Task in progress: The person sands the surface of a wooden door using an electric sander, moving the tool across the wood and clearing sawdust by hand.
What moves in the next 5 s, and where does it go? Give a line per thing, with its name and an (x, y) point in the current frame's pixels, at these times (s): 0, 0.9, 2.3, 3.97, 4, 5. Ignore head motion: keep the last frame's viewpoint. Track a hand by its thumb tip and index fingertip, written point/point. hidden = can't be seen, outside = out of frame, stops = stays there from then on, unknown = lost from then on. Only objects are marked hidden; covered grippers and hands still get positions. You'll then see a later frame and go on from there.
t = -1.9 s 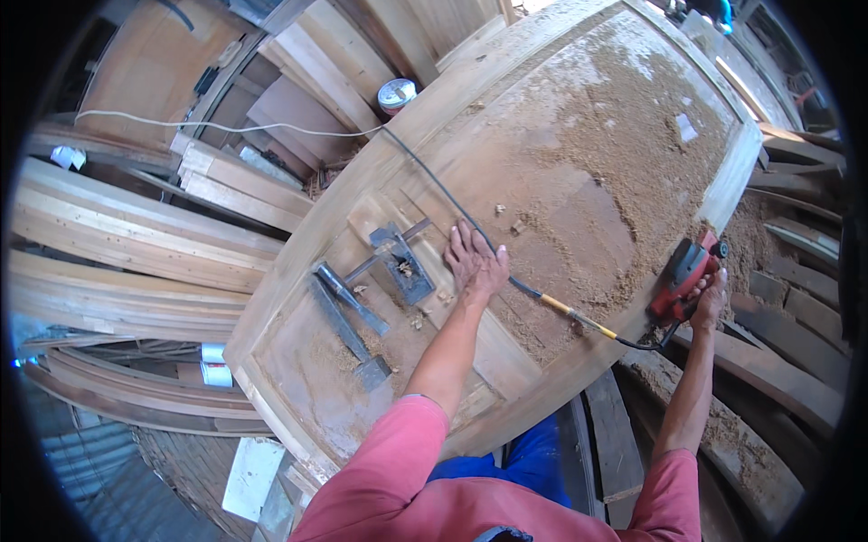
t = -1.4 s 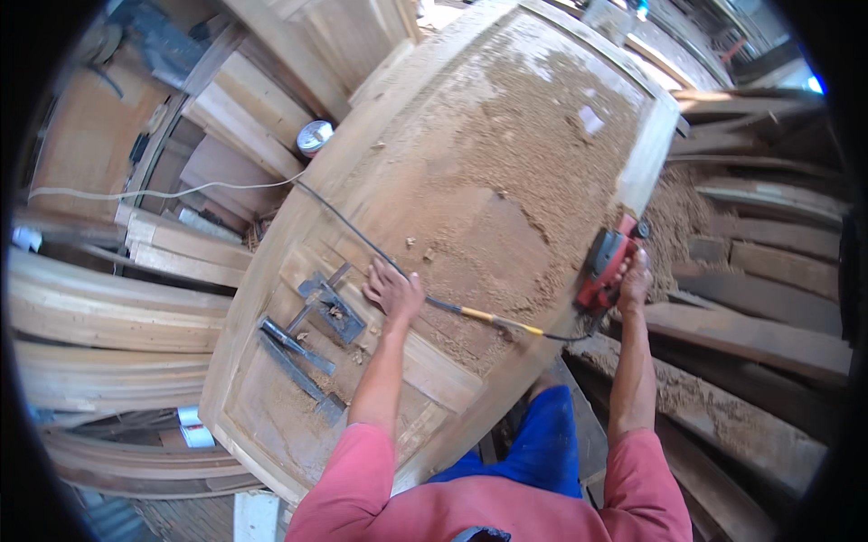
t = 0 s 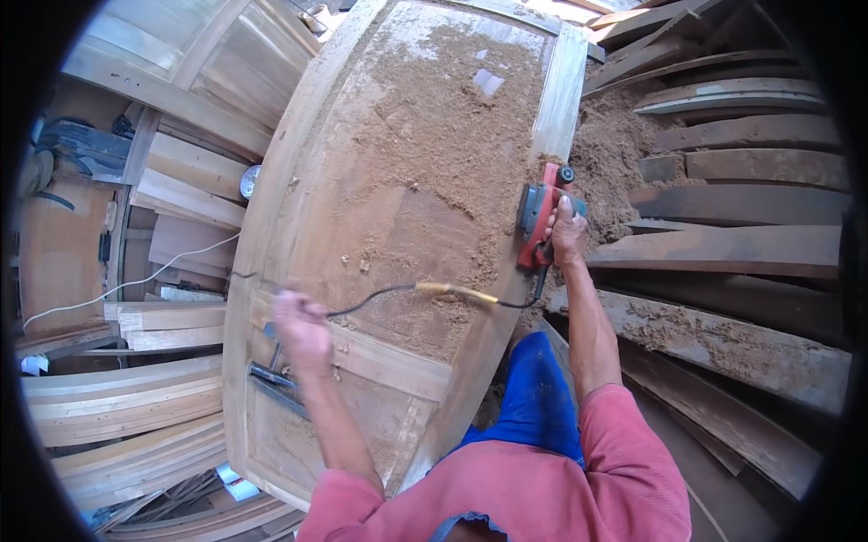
red electric planer: (545, 217) (548, 196) (554, 156) (565, 113) (565, 111) (568, 105)
black power cord with yellow tape: (411, 286) (417, 311) (427, 269) (446, 220) (446, 218) (453, 207)
left hand: (279, 292)/(286, 285) (293, 269)/(296, 265) (512, 298)/(511, 261) (439, 241)/(418, 215) (439, 240)/(416, 216) (427, 242)/(394, 225)
right hand: (562, 197)/(553, 214) (566, 173)/(557, 191) (573, 129)/(564, 146) (582, 86)/(575, 102) (582, 86)/(575, 101) (588, 80)/(581, 95)

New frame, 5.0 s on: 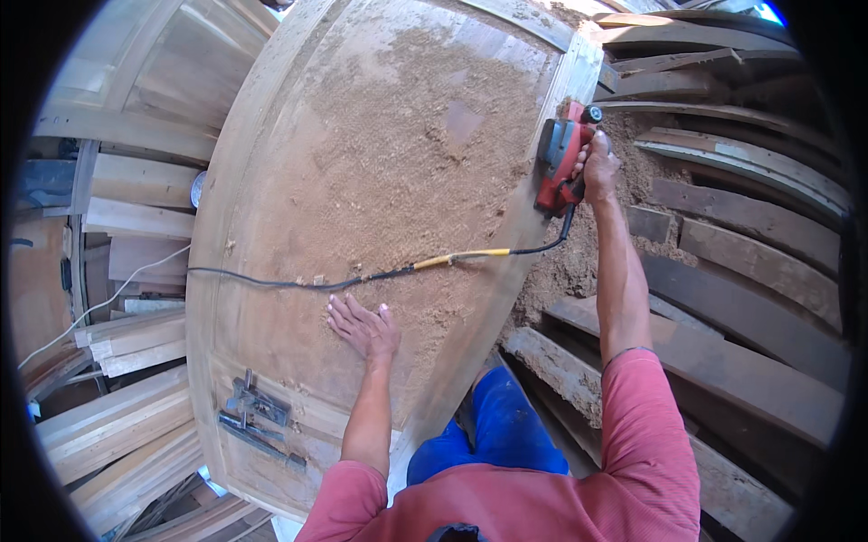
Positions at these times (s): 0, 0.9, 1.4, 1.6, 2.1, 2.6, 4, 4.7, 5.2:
red electric planer: (566, 159) (573, 131) (579, 114) (580, 108) (583, 90) (587, 72) (605, 212) (553, 301) (532, 295)
black power cord with yellow tape: (411, 267) (410, 221) (423, 208) (427, 200) (438, 176) (450, 154) (480, 223) (446, 329) (435, 326)
left hand: (380, 307)/(345, 295) (413, 245)/(375, 232) (407, 231)/(367, 227) (408, 233)/(368, 224) (406, 239)/(365, 227) (404, 246)/(363, 230) (394, 233)/(359, 221) (467, 234)/(465, 199) (380, 236)/(357, 207)
right hand: (599, 131)/(585, 147) (598, 105)/(586, 122) (598, 91)/(585, 109) (601, 84)/(587, 101) (603, 65)/(594, 80) (608, 50)/(599, 61) (624, 209)/(606, 215) (559, 316)/(543, 322) (534, 315)/(521, 316)

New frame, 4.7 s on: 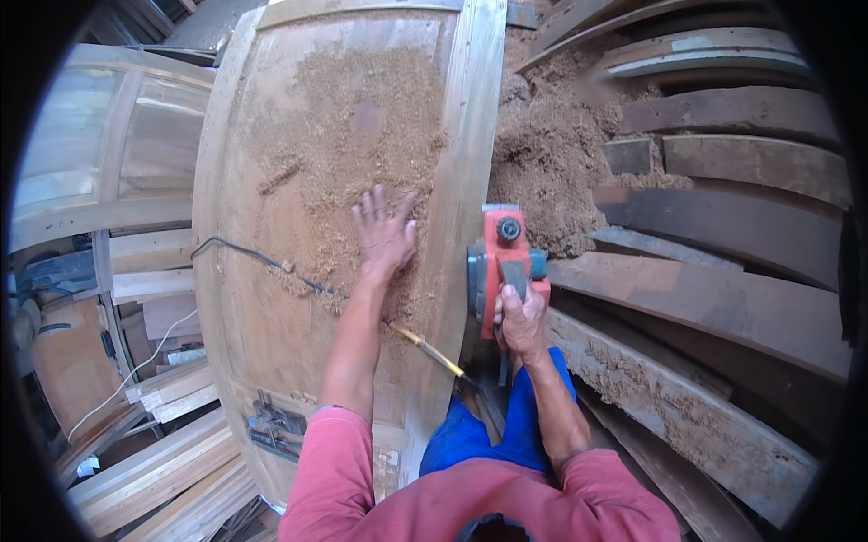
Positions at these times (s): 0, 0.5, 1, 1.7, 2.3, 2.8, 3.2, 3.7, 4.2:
red electric planer: (503, 270) (481, 269) (477, 239) (474, 194) (477, 140) (480, 99) (484, 77) (485, 49) (485, 21)
black power cord with yellow tape: (388, 322) (384, 321) (382, 323) (379, 319) (377, 303) (380, 273) (385, 240) (385, 199) (386, 170)
left hand: (415, 222)/(403, 190) (340, 246)/(311, 226) (340, 248)/(311, 227) unknown
right hand: (509, 286)/(502, 295) (481, 290)/(478, 294) (480, 252)/(477, 265) (479, 192)/(475, 209) (486, 122)/(479, 148) (489, 72)/(486, 94) (495, 47)/(492, 67) (497, 16)/(490, 35) outside/(494, 3)

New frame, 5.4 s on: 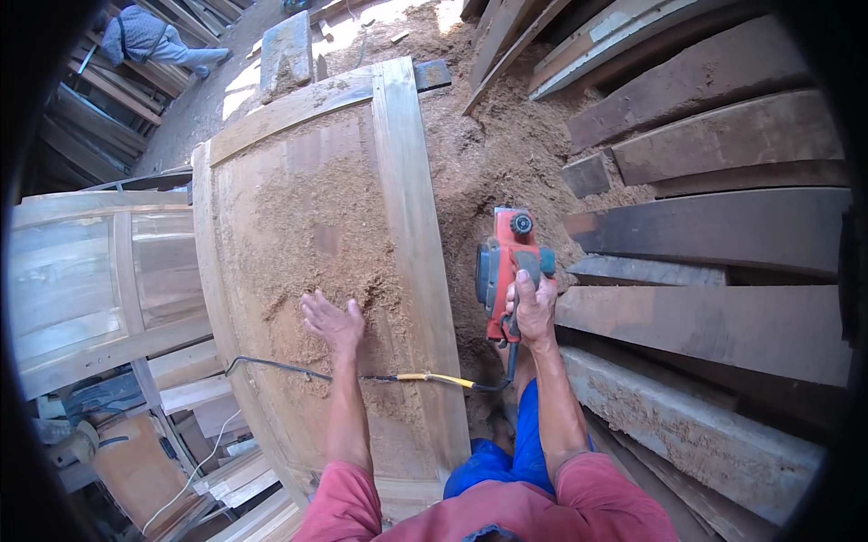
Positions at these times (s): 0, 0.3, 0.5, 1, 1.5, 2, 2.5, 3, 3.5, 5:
red electric planer: (511, 272) (519, 281) (527, 286) (524, 299) (508, 319) (475, 370) (456, 392) (470, 379) (467, 384) (458, 400)
black power cord with yellow tape: (395, 378) (409, 430) stops
left hand: (351, 302)/(314, 293) (450, 325)/(434, 290) (444, 297)/(428, 263) (448, 304)/(437, 269) (407, 304)/(388, 278) (394, 429)/(364, 418) (473, 474)/(450, 459) (473, 481)/(457, 465) (474, 479)/(454, 464) (453, 481)/(409, 467)
right hand: (521, 271)/(511, 272) (529, 281)/(520, 284) (537, 286)/(528, 291) (533, 297)/(525, 303) (519, 315)/(514, 323) (480, 366)/(481, 374) (450, 373)/(458, 380) (456, 345)/(460, 360) (451, 353)/(460, 369) (460, 383)/(462, 385)

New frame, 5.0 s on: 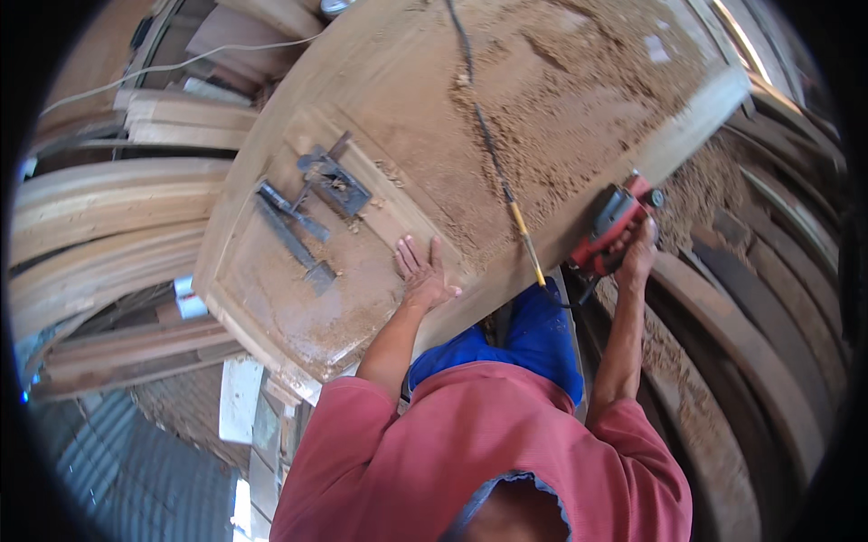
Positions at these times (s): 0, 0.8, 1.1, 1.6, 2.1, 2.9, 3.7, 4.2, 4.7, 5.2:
red electric planer: (614, 226) (486, 331) (462, 338) (444, 336) (457, 320) (483, 295) (509, 272) (528, 258) (553, 241) (575, 223)
black power cord with yellow tape: (511, 202) (401, 273) (373, 297) (364, 310) (364, 310) (367, 307) (371, 303) (377, 300) (386, 294) (404, 287)
left hand: (457, 291)/(430, 236) (391, 233)/(394, 223) (369, 273)/(361, 255) (363, 288)/(358, 277) (363, 285)/(356, 277) (366, 290)/(358, 275) (367, 291)/(357, 268) stops
right hand: (652, 219)/(631, 222) (508, 336)/(496, 330) (475, 345)/(465, 343) (439, 357)/(431, 358) (457, 335)/(450, 331) (499, 302)/(485, 305) (537, 276)/(520, 277) (564, 257)/(546, 259) (589, 236)/(568, 240) (614, 216)/(593, 220)

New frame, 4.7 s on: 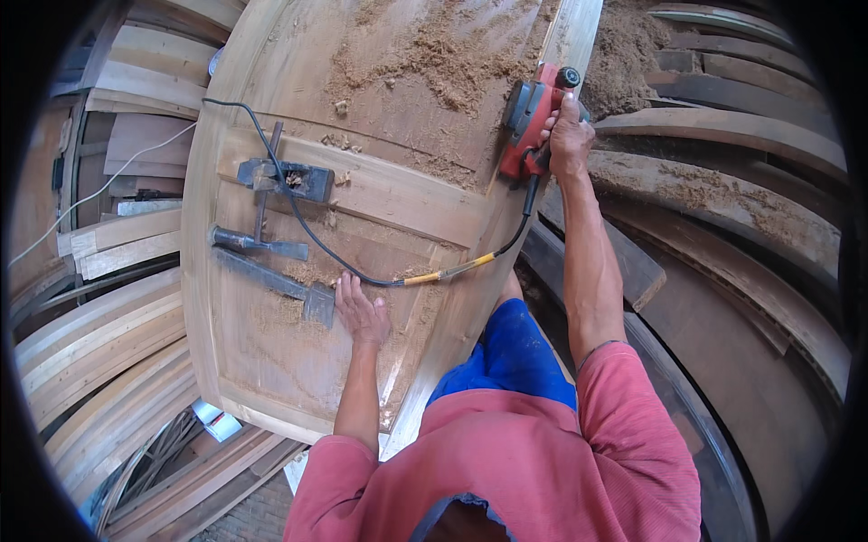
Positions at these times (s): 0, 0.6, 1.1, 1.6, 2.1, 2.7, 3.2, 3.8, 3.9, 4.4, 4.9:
red electric planer: (540, 122) (548, 96) (552, 75) (557, 60) (546, 52) (567, 36) (570, 19) (576, 1) (576, 1) outside outside
black power cord with yellow tape: (403, 282) (418, 262) (430, 244) (441, 224) (428, 231) (415, 138) (438, 121) (461, 108) (463, 106) (469, 89) (491, 69)
left hand: (378, 300)/(356, 276) (378, 303)/(356, 277) (378, 304)/(355, 278) (381, 305)/(357, 279) (331, 202)/(317, 215) (353, 70)/(327, 53) (394, 101)/(360, 87) (391, 102)/(359, 89) unknown
right hand: (570, 93)/(554, 114) (578, 66)/(563, 85) (583, 44)/(569, 65) (585, 30)/(573, 48) (593, 24)/(578, 27) (589, 11)/(578, 26) outside/(582, 11) outside outside outside outside

